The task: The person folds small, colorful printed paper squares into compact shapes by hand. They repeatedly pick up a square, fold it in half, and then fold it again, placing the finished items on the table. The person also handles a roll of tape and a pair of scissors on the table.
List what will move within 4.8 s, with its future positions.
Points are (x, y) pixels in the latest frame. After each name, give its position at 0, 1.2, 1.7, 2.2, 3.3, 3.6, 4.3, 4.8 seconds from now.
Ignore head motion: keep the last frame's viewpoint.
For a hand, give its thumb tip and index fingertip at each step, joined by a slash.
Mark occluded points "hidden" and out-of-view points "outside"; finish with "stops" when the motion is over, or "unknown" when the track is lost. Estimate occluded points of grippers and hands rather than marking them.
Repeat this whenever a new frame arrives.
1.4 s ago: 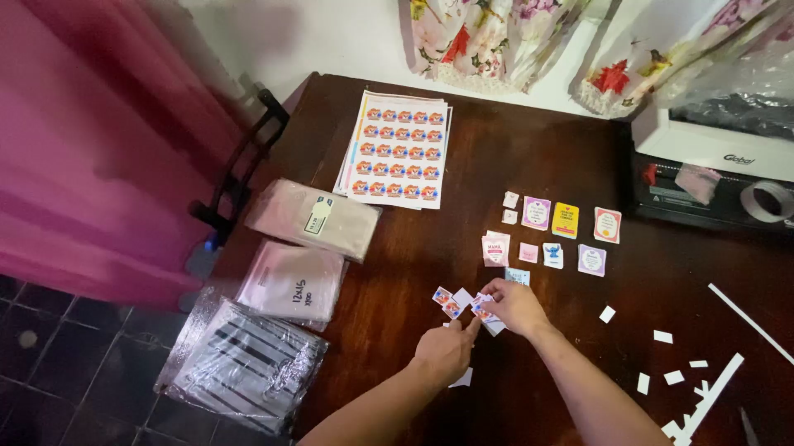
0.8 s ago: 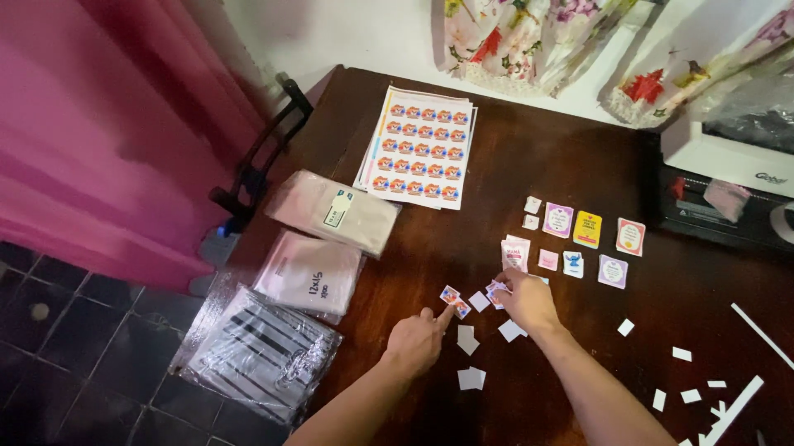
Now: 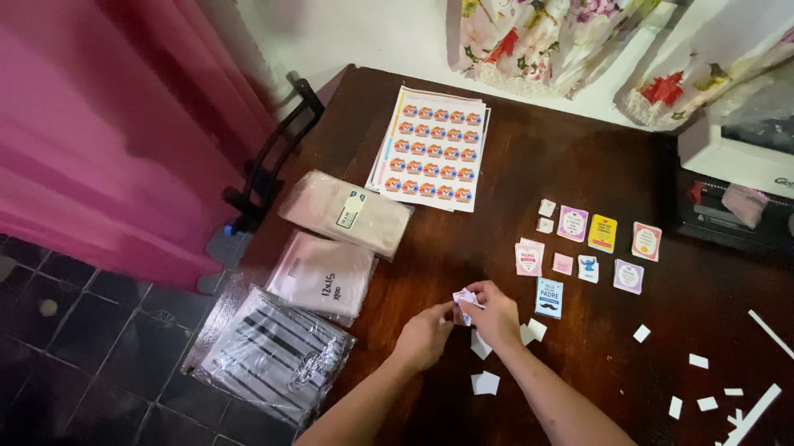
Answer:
stack of small printed paper squares: (465, 305) (456, 356) (458, 366) hidden hidden hidden hidden hidden
small white-backed paper squares: hidden hidden hidden (556, 334) (475, 345) (502, 316) (505, 319) (485, 382)
left hand: (449, 324)/(447, 304) (443, 323)/(465, 331) (451, 335)/(478, 334) (457, 366)/(463, 351) (454, 383)/(461, 351) (461, 377)/(468, 341) (468, 376)/(481, 343) (460, 426)/(474, 391)
right hand: (461, 303)/(470, 290) (462, 378)/(470, 364) (470, 346)/(464, 340) (566, 333)/(562, 330) (486, 342)/(486, 336) (511, 316)/(513, 311) (512, 320)/(513, 317) (494, 379)/(495, 372)

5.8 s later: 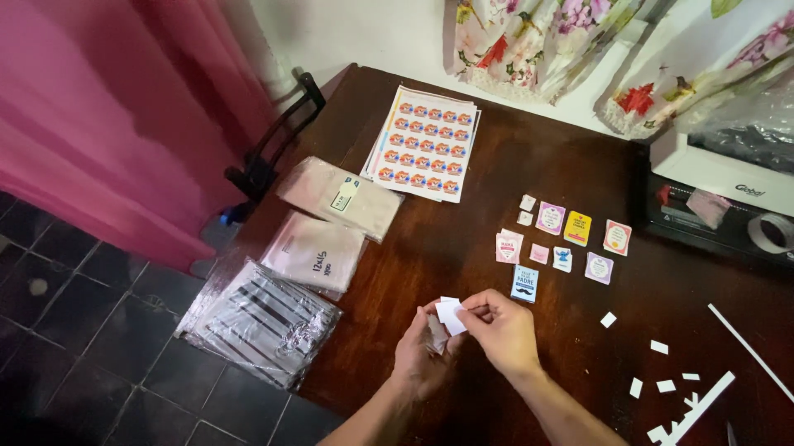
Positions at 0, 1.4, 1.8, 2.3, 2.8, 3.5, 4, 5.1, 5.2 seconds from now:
stack of small printed paper squares: (435, 333) (455, 330) (484, 329) (484, 334) (492, 327) (495, 329) (494, 328) stops
left hand: (416, 308)/(439, 304) (438, 295)/(472, 307) (465, 306)/(482, 311) (465, 322)/(480, 323) (477, 349)/(487, 308) (484, 350)/(486, 305) (482, 352)/(478, 305) (477, 350)/(473, 299) (475, 351)/(473, 300)
right hand: (459, 311)/(462, 307) (459, 356)/(467, 331) (486, 342)/(491, 324) (478, 345)/(484, 328) (492, 335)/(493, 319) stops

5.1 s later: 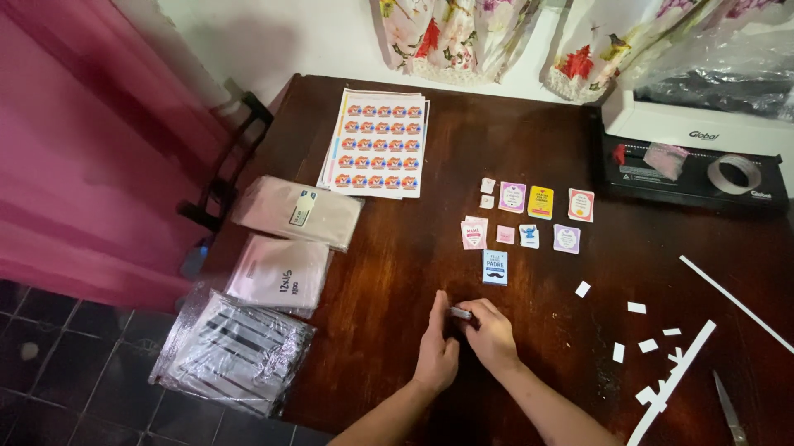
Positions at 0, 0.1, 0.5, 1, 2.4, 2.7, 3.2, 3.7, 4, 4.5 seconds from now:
stack of small printed paper squares: (459, 313) (457, 315) (461, 311) (459, 313) (460, 315) (462, 329) (471, 340) stops
left hand: (448, 343)/(437, 292) (447, 344)/(438, 293) (450, 342)/(441, 294) (450, 343)/(442, 295) (458, 315)/(442, 300) (465, 315)/(471, 301) (465, 313)/(489, 318) (449, 300)/(483, 314) (449, 300)/(490, 315) (477, 340)/(484, 302)
right hand: (464, 321)/(460, 305) (463, 324)/(462, 303) (462, 323)/(462, 303) (464, 322)/(462, 302) (461, 323)/(459, 307) (471, 356)/(473, 303) (478, 364)/(467, 308) (475, 370)/(465, 309) (474, 365)/(462, 304) (479, 360)/(467, 295)

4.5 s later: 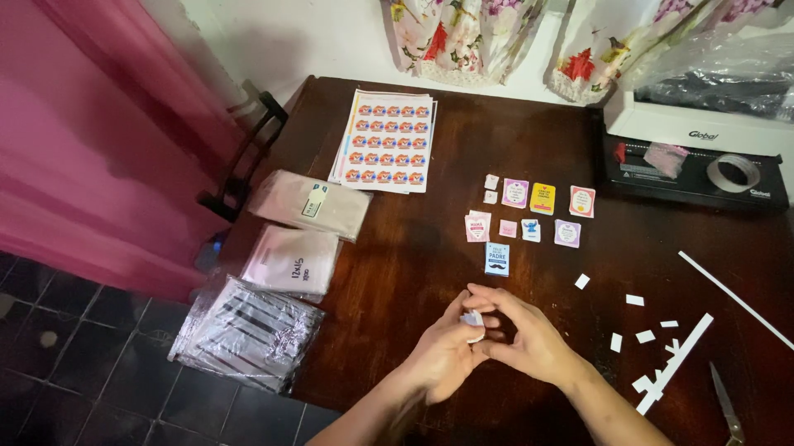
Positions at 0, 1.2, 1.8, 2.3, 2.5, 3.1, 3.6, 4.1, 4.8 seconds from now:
stack of small printed paper squares: (473, 325) (467, 327) (478, 340) (480, 342) (480, 343) (481, 343) (492, 348) (478, 323) (451, 284)
small clear bag of pink rubber bands: (666, 159) (666, 159) (666, 159) (666, 159) (666, 159) (666, 159) (666, 159) (666, 159) (646, 139)
left hand: (479, 327)/(487, 293) (468, 339)/(478, 320) (470, 330)/(492, 348) (468, 330)/(492, 342) (468, 328)/(495, 336) (469, 328)/(496, 336) (482, 344)/(481, 345) (470, 321)/(464, 322) (446, 285)/(433, 278)
right hand: (480, 347)/(470, 283) (483, 328)/(490, 319) (476, 358)/(494, 343) (480, 366)/(488, 340) (480, 363)/(487, 339) (482, 360)/(493, 344) (494, 364)/(491, 340) (513, 314)/(516, 275) (607, 194)/(641, 155)

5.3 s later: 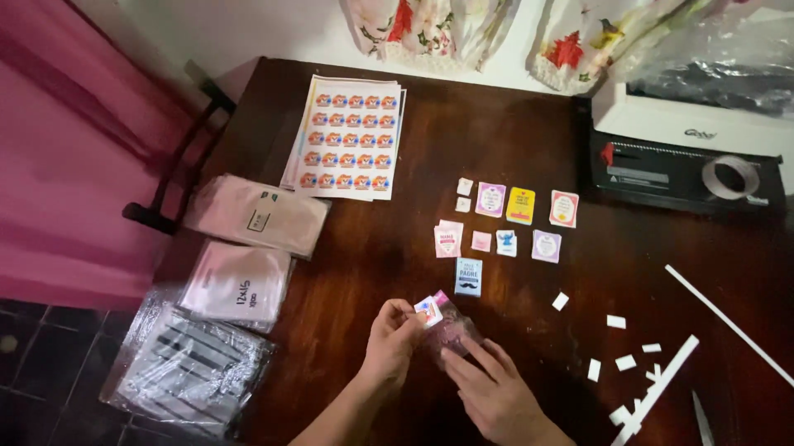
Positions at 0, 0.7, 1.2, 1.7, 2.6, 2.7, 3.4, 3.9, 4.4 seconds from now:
stack of small printed paper squares: (428, 312) (415, 323) (402, 324) (417, 359) stops
small clear bag of pink rubber bands: (453, 330) (436, 349) (424, 358) (420, 367) (425, 367) (423, 367) (419, 364) (422, 363) (429, 368)
left hand: (421, 313)/(411, 310) (407, 328)/(400, 326) (393, 329)/(389, 330) (410, 362)/(399, 355) stops
right hand: (458, 399)/(446, 367) (472, 348)/(473, 343) (450, 375)/(457, 370) (446, 366)/(446, 351) (439, 371)/(449, 374) (439, 372)/(446, 370) (432, 362)/(442, 353) (438, 361)/(447, 352) (476, 355)/(485, 351)

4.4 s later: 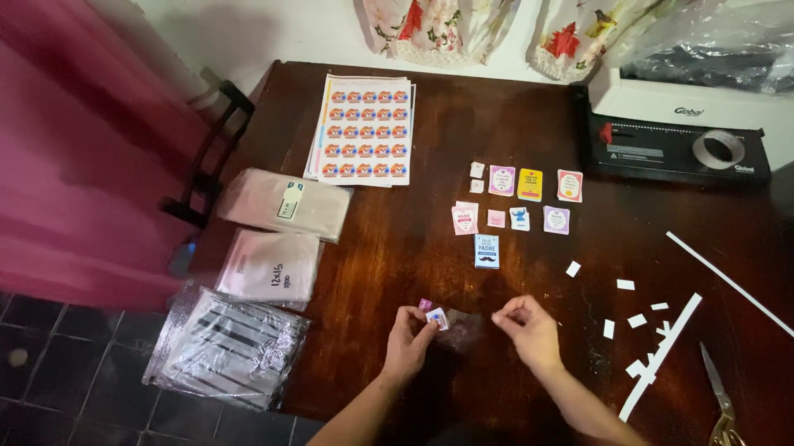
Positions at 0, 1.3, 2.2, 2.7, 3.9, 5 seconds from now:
stack of small printed paper squares: (437, 320) (406, 297) (415, 312) (427, 313) (469, 274) (461, 284)
small clear bag of pink rubber bands: (454, 328) (486, 274) (651, 132) stops
tiny pink rubber band: (491, 318) hidden (489, 299) (489, 299) (484, 292) (472, 308)
left hand: (434, 323)/(424, 318) (402, 302)/(391, 297) (409, 317)/(397, 310) (423, 315)/(413, 309) (476, 294)/(477, 281) (462, 302)/(462, 294)
right hand: (496, 317)/(504, 313) (498, 282)/(502, 256) (496, 308)/(491, 295) (503, 299)/(505, 295) (490, 294)/(492, 299) (469, 323)/(472, 322)

